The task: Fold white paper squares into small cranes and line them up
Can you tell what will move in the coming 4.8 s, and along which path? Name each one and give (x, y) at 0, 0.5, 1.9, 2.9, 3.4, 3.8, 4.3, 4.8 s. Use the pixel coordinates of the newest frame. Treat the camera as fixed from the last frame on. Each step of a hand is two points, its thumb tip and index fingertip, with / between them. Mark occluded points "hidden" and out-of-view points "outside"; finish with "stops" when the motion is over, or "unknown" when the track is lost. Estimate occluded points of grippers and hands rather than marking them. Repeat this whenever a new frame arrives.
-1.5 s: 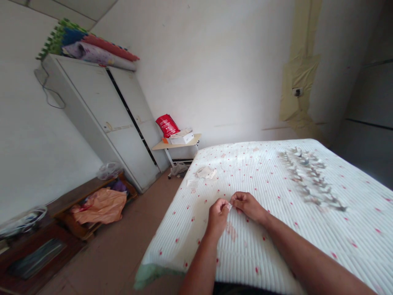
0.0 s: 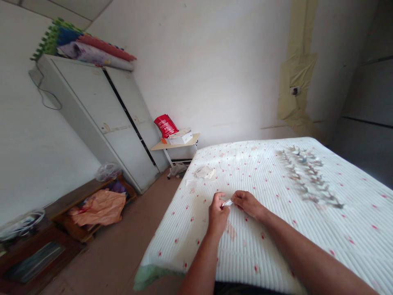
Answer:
small folded white paper: (228, 203) (229, 203) (232, 206) (232, 208) (235, 208) (232, 209) (235, 208) (237, 207)
left hand: (227, 208)/(225, 197) (228, 206)/(229, 207) (227, 207)/(229, 207) (228, 215)/(234, 212) stops
right hand: (232, 200)/(236, 205) (233, 199)/(236, 204) (239, 206)/(238, 203) (235, 206)/(238, 203) (242, 205)/(240, 204) (236, 208)/(238, 204) (243, 207)/(240, 205) (242, 202)/(242, 204)

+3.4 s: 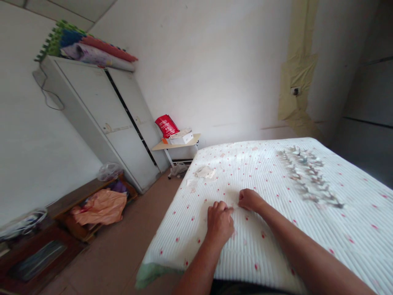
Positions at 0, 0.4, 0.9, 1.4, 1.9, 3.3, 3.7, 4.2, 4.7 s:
left hand: (229, 217)/(234, 213) (229, 217)/(234, 214) (229, 217)/(235, 212) (229, 217)/(235, 213) (229, 217)/(236, 211) (228, 211)/(227, 209) (224, 212)/(226, 209) (231, 211)/(226, 209) (225, 207)/(226, 208)
right hand: (243, 205)/(241, 204) (236, 207)/(239, 203) (243, 207)/(240, 204) (242, 202)/(242, 204) (244, 203)/(243, 202) (238, 206)/(233, 207) stops

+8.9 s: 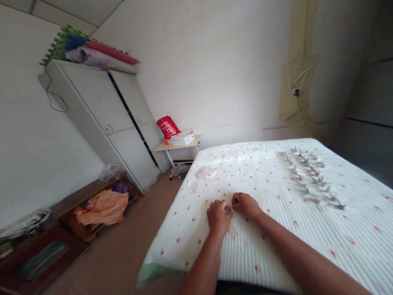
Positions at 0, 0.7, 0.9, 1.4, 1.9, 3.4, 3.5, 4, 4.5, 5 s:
small folded white paper: (232, 209) (236, 207) (235, 206) (234, 208) (229, 199) (229, 201) (231, 200) (231, 200) (231, 200) (228, 198)
left hand: (228, 212)/(229, 210) (228, 213)/(229, 211) (228, 213)/(229, 211) (230, 213)/(231, 210) (224, 205)/(226, 204) (227, 205)/(230, 202) (227, 204)/(229, 202) (227, 204)/(231, 201) stops
right hand: (237, 206)/(234, 206) (246, 203)/(240, 203) (244, 207)/(238, 206) (242, 210)/(237, 208) (240, 201)/(238, 197) (235, 197)/(235, 199) (235, 199)/(233, 200) (236, 200)/(235, 203) (236, 200)/(236, 203) (231, 198)/(235, 203)

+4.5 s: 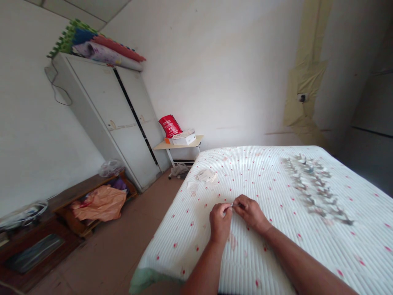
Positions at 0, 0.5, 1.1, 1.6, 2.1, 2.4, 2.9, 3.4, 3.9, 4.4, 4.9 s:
small folded white paper: (232, 206) (228, 204) (226, 203) (229, 208) (230, 209) (230, 210) (230, 212) (232, 213) stops
left hand: (228, 209)/(231, 207) (231, 209)/(232, 204) (227, 205)/(228, 206) (228, 207)/(227, 213) (227, 208)/(226, 214) (227, 209)/(226, 215) (229, 210)/(228, 214) (231, 212)/(229, 216) (232, 215)/(233, 218) stops
right hand: (237, 206)/(236, 210) (232, 204)/(235, 209) (235, 209)/(230, 213) (237, 212)/(229, 209) (232, 211)/(230, 213) (232, 211)/(229, 212) (233, 212)/(231, 213) (233, 211)/(233, 214) (235, 215)/(236, 215) stops

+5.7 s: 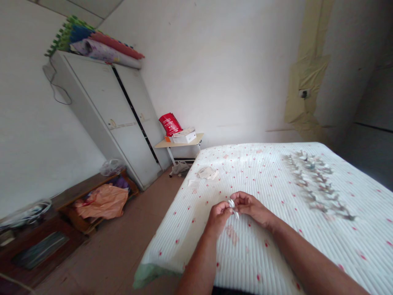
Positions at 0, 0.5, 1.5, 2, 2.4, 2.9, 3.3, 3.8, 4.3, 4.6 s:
small folded white paper: (233, 206) (234, 206) (227, 200) stops
left hand: (233, 210)/(232, 213) (234, 211)/(233, 213) (229, 204)/(228, 207) (229, 204)/(230, 207) (229, 203)/(228, 209) (222, 202)/(223, 206) (224, 205)/(224, 210) (226, 206)/(227, 210) stops
right hand: (236, 210)/(232, 200) (236, 210)/(234, 201) (230, 206)/(233, 206) (234, 204)/(235, 207) (232, 203)/(233, 207) (231, 210)/(226, 203) (235, 207)/(228, 204) (233, 208)/(229, 209) (232, 205)/(233, 208) (231, 203)/(232, 206)

